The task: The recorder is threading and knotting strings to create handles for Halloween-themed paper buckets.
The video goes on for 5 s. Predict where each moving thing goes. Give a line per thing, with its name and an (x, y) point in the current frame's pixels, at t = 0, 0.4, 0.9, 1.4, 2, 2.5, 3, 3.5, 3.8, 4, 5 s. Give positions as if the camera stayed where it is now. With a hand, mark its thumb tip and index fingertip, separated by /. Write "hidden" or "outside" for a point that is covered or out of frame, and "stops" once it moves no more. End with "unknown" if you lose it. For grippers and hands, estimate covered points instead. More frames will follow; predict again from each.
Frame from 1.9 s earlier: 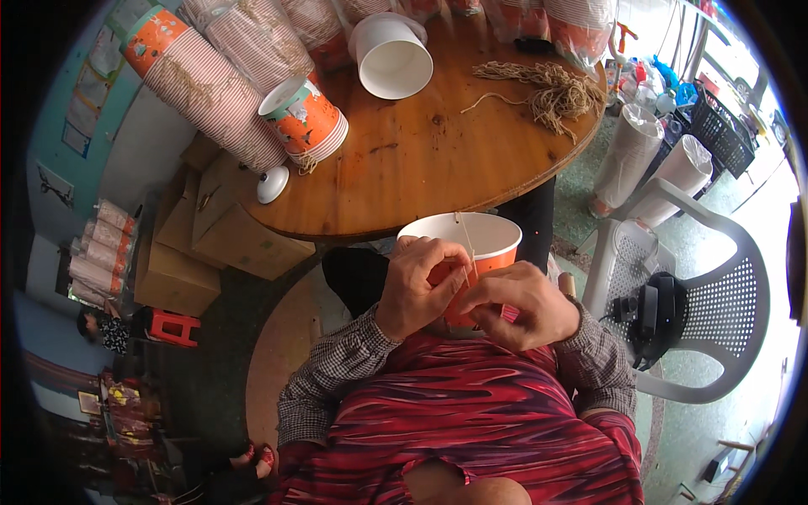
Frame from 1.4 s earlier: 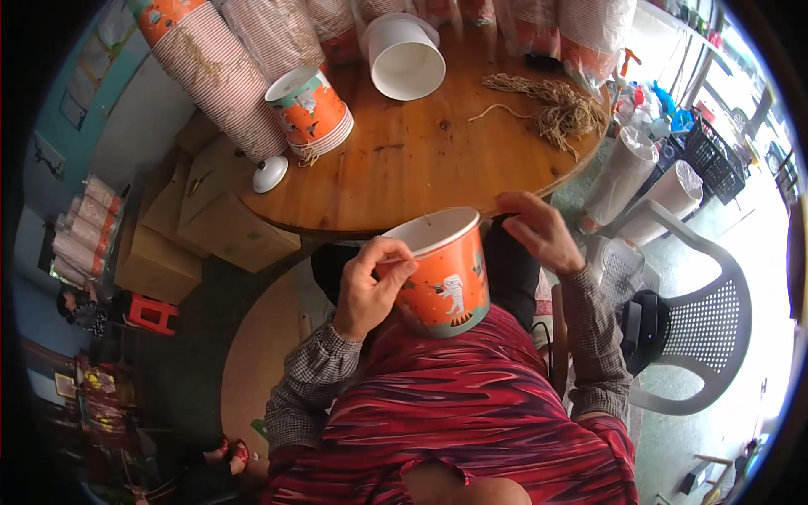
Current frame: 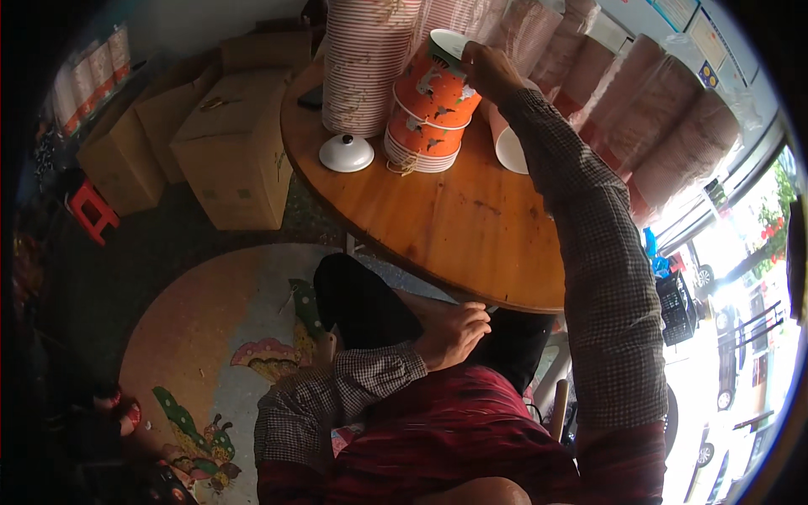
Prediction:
orange Halloween paper bucket: (439, 86) (432, 103) (432, 107) stops
left hand: (483, 334)/(489, 327) (483, 346)/(486, 338) (481, 352)/(481, 348) (482, 360)/(481, 352) (477, 376)/(466, 372) (485, 334)/(477, 330) (522, 272)/(518, 269) (482, 149)/(471, 145) (489, 149)/(480, 148) (486, 146)/(478, 148) (485, 163)/(478, 146)
right hand: (466, 64)/(466, 61) (448, 78)/(453, 74) (450, 82)/(453, 78) (446, 93)/(445, 84) (524, 233)/(523, 225) (526, 244)/(522, 238) (533, 203)/(528, 202) (540, 166)/(546, 168) (541, 167)/(547, 173) (540, 167)/(545, 171) (573, 186)/(568, 185)

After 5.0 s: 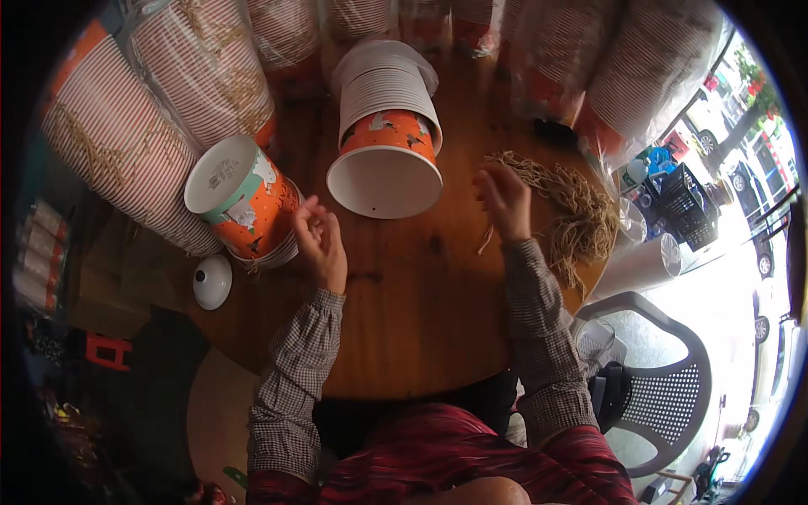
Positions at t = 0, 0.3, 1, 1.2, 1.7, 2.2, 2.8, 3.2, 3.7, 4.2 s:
piece of tan twine: (487, 235) (490, 229) (497, 216) (496, 217) (485, 212) (400, 268) (449, 239) (374, 225) (400, 244) (381, 234)
left hand: (340, 215)/(321, 198) (477, 239)/(472, 231) (496, 223)/(491, 216) (496, 222)/(491, 217) (477, 217)/(475, 219) (376, 236)/(384, 248) (360, 222)/(359, 240) (338, 212)/(342, 234) (381, 236)/(385, 248) (360, 218)/(368, 236)
right hand: (482, 174)/(477, 172) (513, 209)/(516, 203) (504, 215)/(505, 213) (502, 217)/(504, 215) (504, 216)/(505, 212) (537, 191)/(537, 184) (378, 242)/(377, 238) (464, 228)/(466, 228) (416, 219)/(411, 212) (389, 237)/(388, 236)

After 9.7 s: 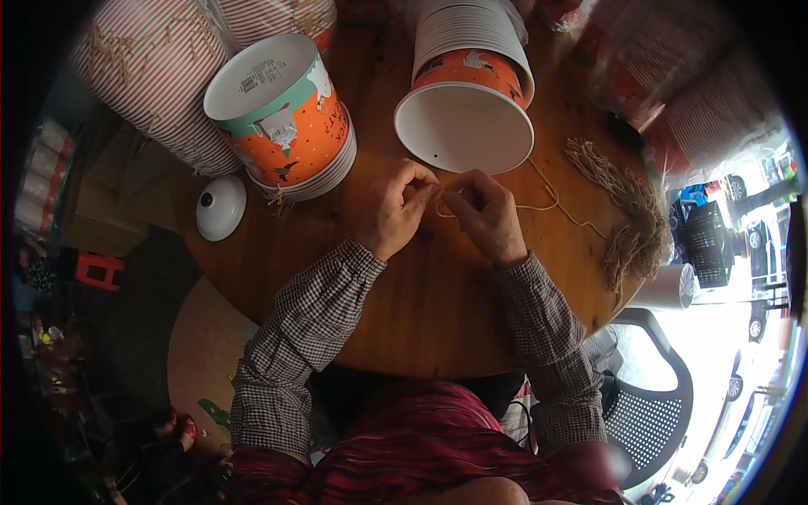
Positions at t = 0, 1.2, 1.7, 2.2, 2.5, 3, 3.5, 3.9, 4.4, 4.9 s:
orange Halloween paper bucket: (465, 115) (458, 124) (452, 124) (452, 132) (447, 123) (472, 125) (462, 120) (473, 121) stops
piece of tan twine: (441, 212) (510, 205) (506, 202) (497, 197) (454, 191) (497, 175) (495, 194) (456, 185) (450, 196) (466, 181)
left hand: (437, 187)/(432, 181) (391, 129)/(379, 124) (374, 127)/(363, 120) (395, 137)/(375, 111) (452, 173)/(442, 156) (456, 188)/(459, 168) (439, 165)/(439, 137) (438, 173)/(442, 150) (444, 177)/(449, 149) (441, 171)/(449, 142)
right hand: (450, 196)/(455, 195) (553, 155)/(546, 155) (527, 165)/(520, 164) (511, 174)/(504, 176) (466, 199)/(465, 193) (506, 181)/(509, 175) (483, 189)/(485, 179) (470, 199)/(472, 188) (463, 206)/(467, 196) (460, 200)/(464, 192)

